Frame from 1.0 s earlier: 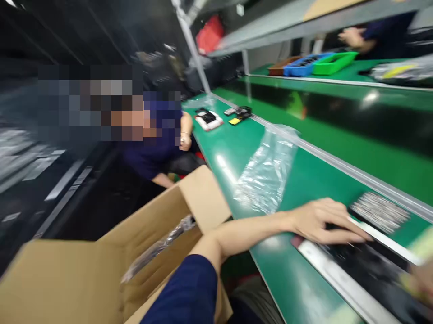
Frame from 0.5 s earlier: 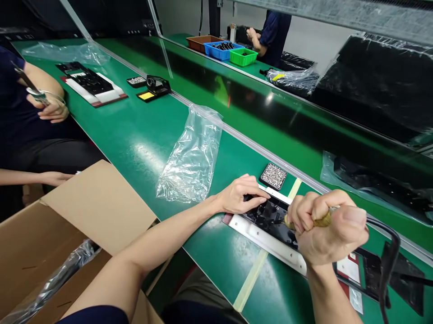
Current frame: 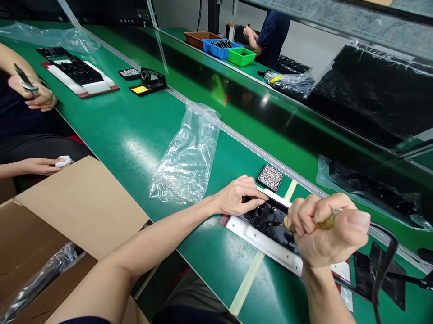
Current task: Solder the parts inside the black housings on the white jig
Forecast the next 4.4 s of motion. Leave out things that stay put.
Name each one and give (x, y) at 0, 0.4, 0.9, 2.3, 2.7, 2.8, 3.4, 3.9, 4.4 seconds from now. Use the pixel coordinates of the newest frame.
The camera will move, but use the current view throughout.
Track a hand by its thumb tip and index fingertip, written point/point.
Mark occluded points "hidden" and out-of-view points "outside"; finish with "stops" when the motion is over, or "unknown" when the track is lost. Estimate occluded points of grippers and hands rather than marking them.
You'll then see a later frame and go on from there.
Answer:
right hand: (346, 203)/(323, 226) (355, 204)/(323, 227) (357, 207)/(325, 229) unknown

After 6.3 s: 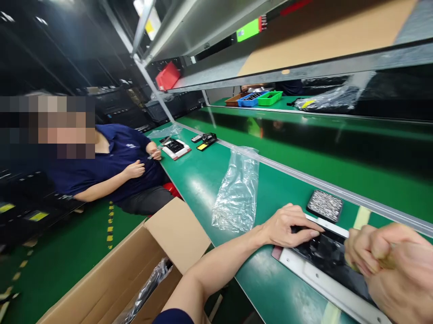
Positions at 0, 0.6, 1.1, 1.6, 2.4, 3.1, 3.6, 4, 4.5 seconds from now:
soldering iron with yellowish handle and black cord: (386, 261) (379, 258) (371, 250) (364, 243) (379, 253) (383, 250) (388, 254) (389, 257) (388, 258)
left hand: (318, 233)/(318, 230) (315, 232)/(320, 232) (301, 230)/(315, 229) (307, 234)/(312, 235) (316, 232)/(321, 232) stops
right hand: (377, 241)/(372, 258) (392, 235)/(375, 259) unknown

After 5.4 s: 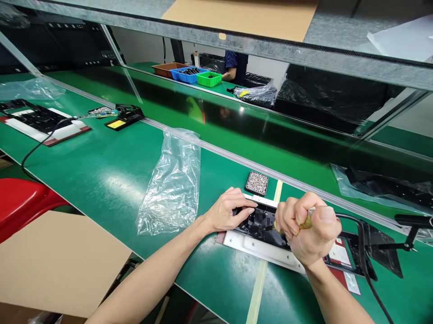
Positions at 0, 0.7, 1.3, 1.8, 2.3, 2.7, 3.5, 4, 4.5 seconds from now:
soldering iron with yellowish handle and black cord: (305, 221) (315, 212) (305, 199) (298, 200) (289, 194) (288, 193) (290, 195) (291, 196) (294, 198)
right hand: (316, 200)/(302, 225) (348, 181)/(327, 207) (332, 171)/(315, 194) (320, 173)/(305, 196) (305, 161)/(297, 186) (304, 160)/(297, 186) (306, 164)/(298, 190) (305, 168)/(298, 195) (299, 170)/(287, 195)

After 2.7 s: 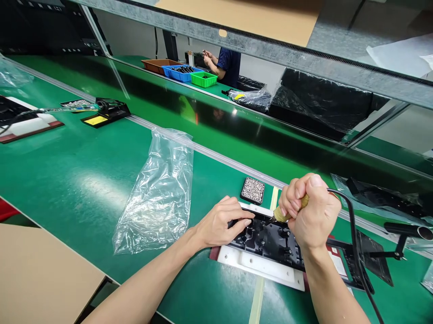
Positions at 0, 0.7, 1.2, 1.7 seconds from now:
right hand: (310, 173)/(301, 199) (313, 177)/(303, 205) (313, 182)/(303, 210) (305, 184)/(290, 209)

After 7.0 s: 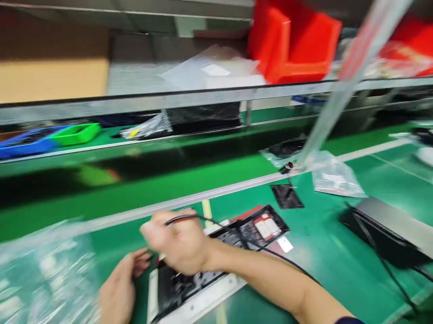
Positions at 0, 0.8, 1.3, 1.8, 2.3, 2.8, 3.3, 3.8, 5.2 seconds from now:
soldering iron with yellowish handle and black cord: (166, 236) (165, 250) (167, 248) (168, 237) (165, 239) (165, 243) (166, 244) (168, 240) (164, 242)
left hand: (134, 250)/(145, 262) (133, 253)/(151, 249) (133, 253)/(151, 250) (137, 255)/(147, 253) (136, 254)/(148, 252) (133, 254)/(151, 251) (133, 254)/(151, 251) (136, 255)/(151, 252) (137, 255)/(149, 257)
right hand: (136, 235)/(159, 249) (153, 219)/(169, 240) (151, 219)/(169, 241) (143, 228)/(162, 243) (136, 232)/(163, 243) (149, 220)/(169, 241) (149, 221)/(169, 241) (146, 224)/(166, 239) (141, 229)/(158, 247)

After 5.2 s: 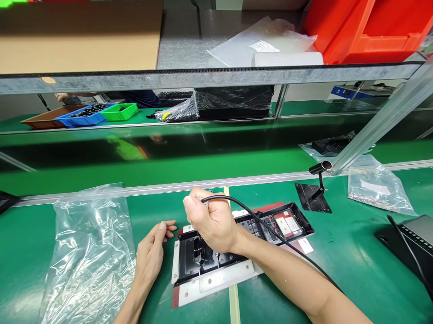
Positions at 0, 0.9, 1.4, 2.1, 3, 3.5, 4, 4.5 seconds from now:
soldering iron with yellowish handle and black cord: (200, 217) (203, 217) (198, 225) (196, 225) (201, 220) stops

